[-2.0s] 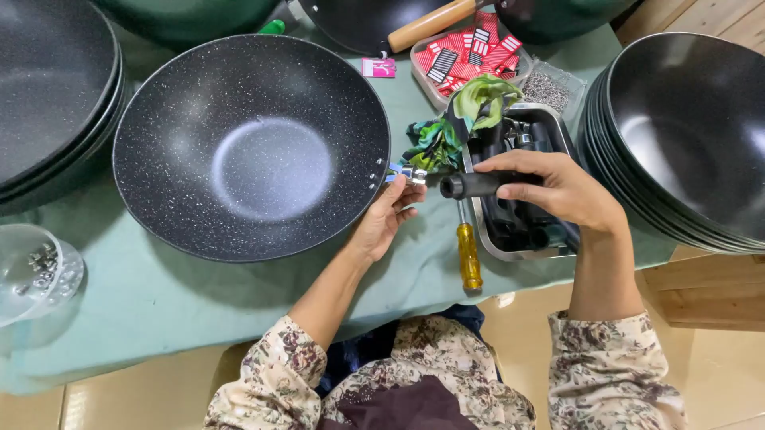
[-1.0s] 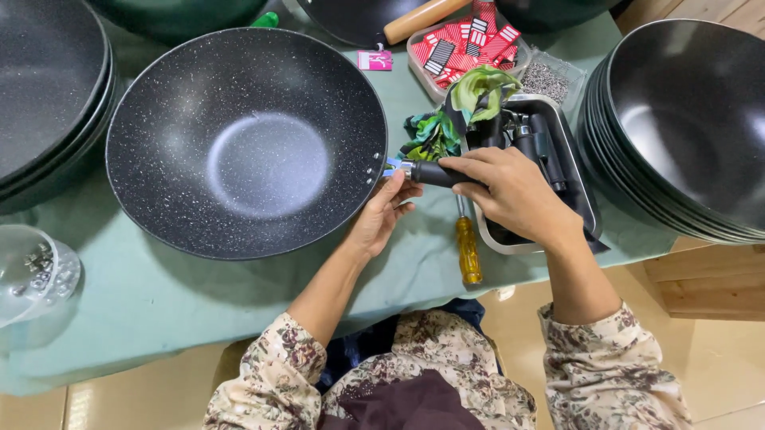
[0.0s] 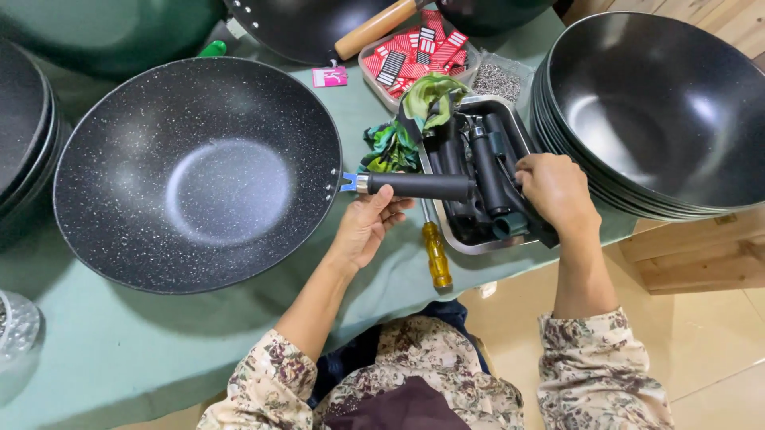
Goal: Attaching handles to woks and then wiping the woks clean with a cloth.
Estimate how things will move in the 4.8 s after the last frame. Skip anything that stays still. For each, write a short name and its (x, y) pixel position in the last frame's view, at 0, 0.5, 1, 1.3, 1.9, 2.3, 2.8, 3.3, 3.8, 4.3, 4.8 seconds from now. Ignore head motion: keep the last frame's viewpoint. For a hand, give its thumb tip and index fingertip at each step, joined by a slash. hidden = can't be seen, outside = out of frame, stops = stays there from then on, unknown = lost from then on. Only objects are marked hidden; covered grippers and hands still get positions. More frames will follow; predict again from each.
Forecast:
dark green end cap: hidden hidden (513, 138) (509, 109) (524, 104) (538, 116) (516, 181) (492, 197) (490, 190) (486, 183) (478, 180)
long metal eye bolt: hidden hidden hidden (513, 124) (521, 127) (511, 164) (491, 168) (526, 196) (523, 191) (522, 185) (515, 182)
left hand: (390, 186)/(402, 192) (389, 188)/(402, 193) (389, 187)/(403, 194) (389, 187)/(404, 194) (391, 186)/(405, 193) (390, 187)/(404, 194) (390, 192)/(403, 189) (387, 190)/(400, 187) (441, 190)/(455, 187) (436, 184)/(448, 186) (437, 180)/(447, 176)
right hand: (519, 174)/(516, 170) (508, 172)/(511, 173) (521, 156)/(525, 157) (527, 122)/(521, 115) (542, 109)/(520, 111) (551, 124)/(520, 134) (522, 192)/(507, 165) (504, 207)/(483, 177) (498, 204)/(489, 170) (493, 195)/(489, 164) (488, 197)/(479, 159)

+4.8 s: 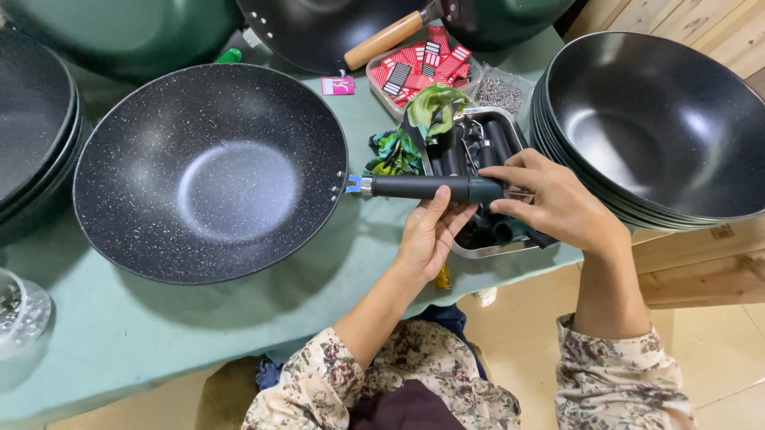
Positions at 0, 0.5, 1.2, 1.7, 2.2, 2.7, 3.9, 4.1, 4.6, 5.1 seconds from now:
long metal eye bolt: (520, 193) (550, 195) (511, 194) (516, 191) (515, 191) (513, 187) stops
right hand: (494, 207)/(485, 170) (561, 211)/(559, 174) (517, 194)/(507, 185) (520, 195)/(519, 175) (512, 193)/(510, 170) (515, 188)/(516, 173) (510, 197)/(508, 182) (510, 179)/(511, 210) (509, 203)/(515, 177) (510, 188)/(505, 183)

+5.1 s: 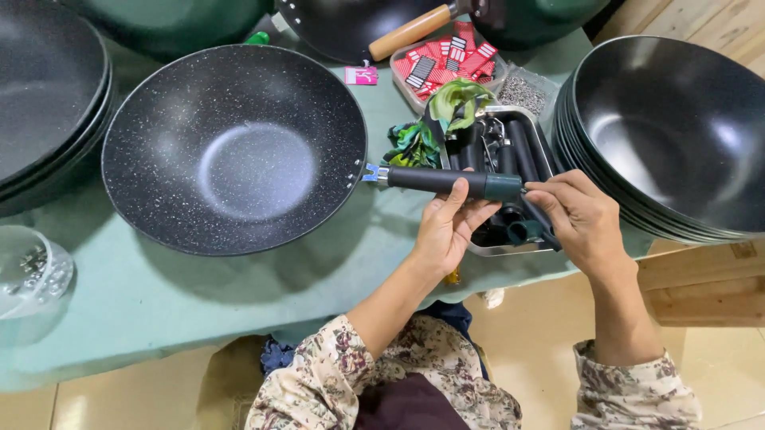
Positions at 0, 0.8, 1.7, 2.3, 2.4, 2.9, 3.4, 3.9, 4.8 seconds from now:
left hand: (461, 179)/(473, 170) (472, 176)/(482, 178) (484, 184)/(488, 182) (496, 187)/(488, 171) (494, 187)/(488, 175) (493, 183)/(491, 177) (492, 186)/(496, 171) (495, 186)/(501, 184) (491, 188)/(497, 186)
right hand: (531, 190)/(526, 185) (548, 175)/(541, 189) (544, 166)/(531, 196) (536, 170)/(542, 214) (538, 175)/(532, 169) (542, 186)/(538, 181) (539, 182)/(535, 206) (538, 195)/(539, 181) (535, 170)/(560, 206)

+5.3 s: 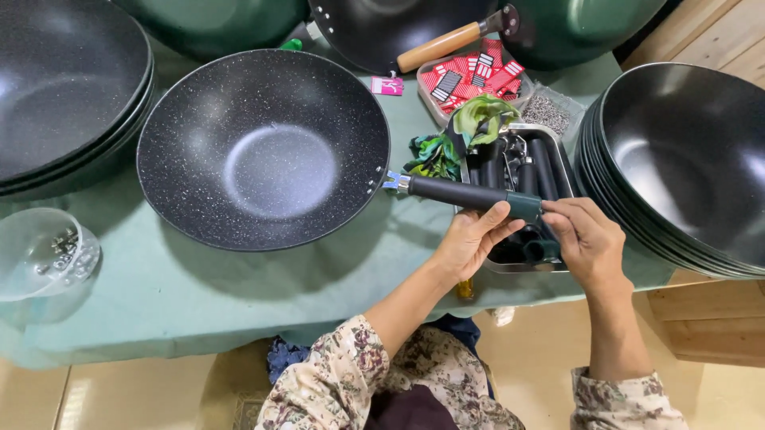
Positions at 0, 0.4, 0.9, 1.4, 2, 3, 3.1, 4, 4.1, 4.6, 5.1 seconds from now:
black handle grip: (458, 193) (457, 191) (458, 185) (458, 174) (458, 166) stops
dark green end cap: (524, 207) (524, 201) (523, 193) (521, 180) (521, 169) stops
long metal eye bolt: (545, 211) (549, 207) (545, 197) (542, 183) (542, 171) stops
left hand: (506, 206)/(511, 205) (505, 201)/(512, 200) (507, 193)/(513, 192) (505, 180)/(512, 178) (505, 169)/(507, 165) stops
right hand: (550, 214)/(547, 205) (549, 185)/(542, 222) (551, 201)/(550, 185) (549, 183)/(542, 178) (543, 161)/(541, 152) (546, 156)/(549, 144) (545, 164)/(541, 156) (537, 157)/(543, 187) (533, 157)/(545, 186) (542, 179)/(537, 160) (543, 158)/(539, 182)

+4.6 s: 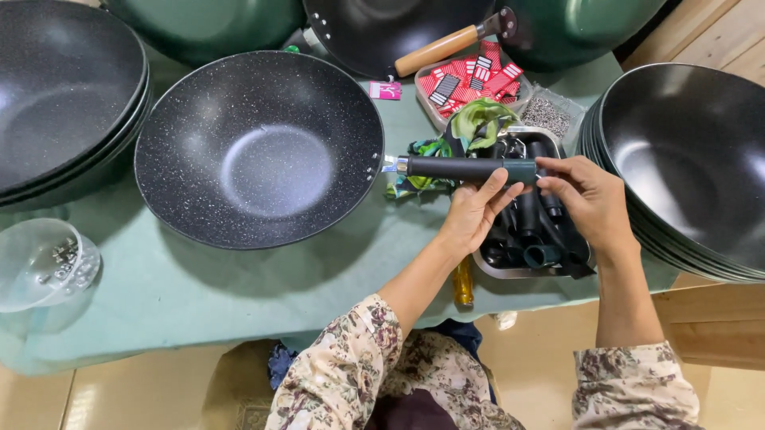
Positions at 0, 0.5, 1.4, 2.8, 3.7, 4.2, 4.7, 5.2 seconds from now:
right hand: (543, 181)/(538, 161) (545, 159)/(540, 183) (541, 171)/(537, 184) (536, 167)/(537, 160) (536, 168)/(534, 188) (535, 182)/(538, 165) (537, 185)/(535, 183) (534, 178)/(538, 197)

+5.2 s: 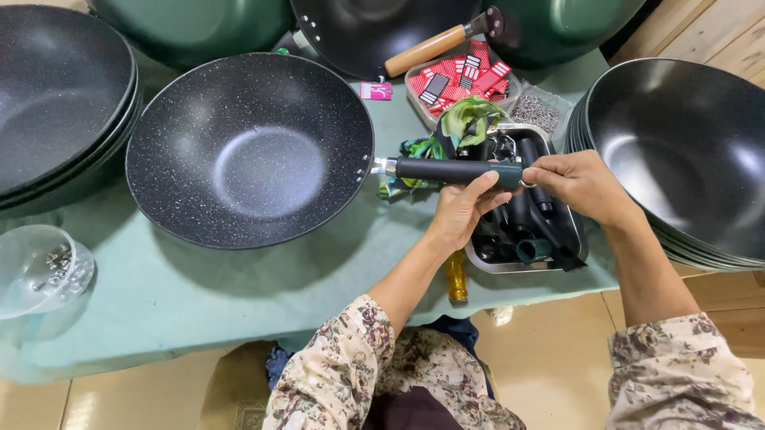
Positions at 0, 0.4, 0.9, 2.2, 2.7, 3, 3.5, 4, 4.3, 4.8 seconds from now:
left hand: (496, 173)/(503, 173) (495, 173)/(505, 173) (481, 169)/(497, 177) (479, 168)/(486, 171) (482, 169)/(488, 172) (481, 168)/(486, 171) (490, 206)/(500, 212) (437, 98)/(446, 94) (425, 103)/(425, 97) (420, 94)/(425, 93)
right hand: (525, 173)/(529, 192) (524, 171)/(538, 194) (526, 175)/(524, 177) (523, 164)/(525, 184) (526, 186)/(527, 163) (526, 184)/(525, 165) (531, 162)/(531, 146) (480, 103)/(476, 94) (480, 108)/(480, 101) (510, 129)/(510, 128)

